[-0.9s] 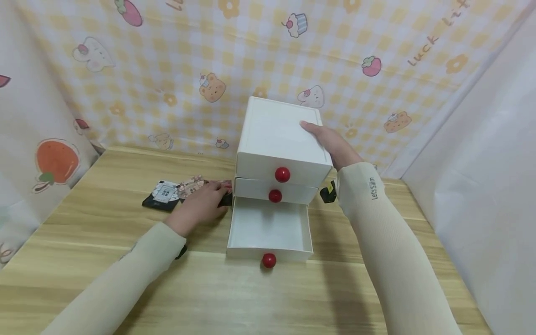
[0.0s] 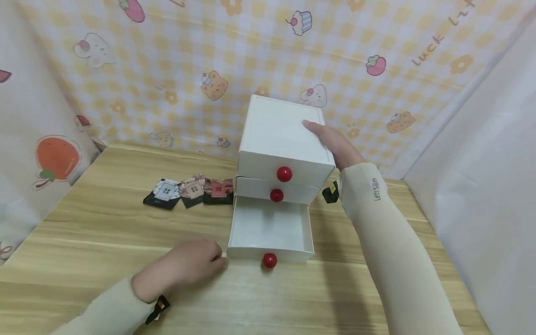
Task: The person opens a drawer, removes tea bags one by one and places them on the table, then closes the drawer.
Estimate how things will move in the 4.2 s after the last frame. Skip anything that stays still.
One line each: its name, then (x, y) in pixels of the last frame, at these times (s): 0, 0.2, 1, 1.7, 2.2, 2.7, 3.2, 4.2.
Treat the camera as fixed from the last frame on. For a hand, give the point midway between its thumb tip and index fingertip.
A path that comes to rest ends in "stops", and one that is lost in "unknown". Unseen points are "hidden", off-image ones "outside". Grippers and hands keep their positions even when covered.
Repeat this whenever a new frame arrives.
white drawer with red knob: (271, 233) (271, 233) (271, 232) (271, 231) (271, 224) (271, 218) (271, 212) (270, 206)
left hand: (218, 268) (237, 275) (272, 269) (275, 260) (274, 246) (276, 234) (275, 224) (274, 213)

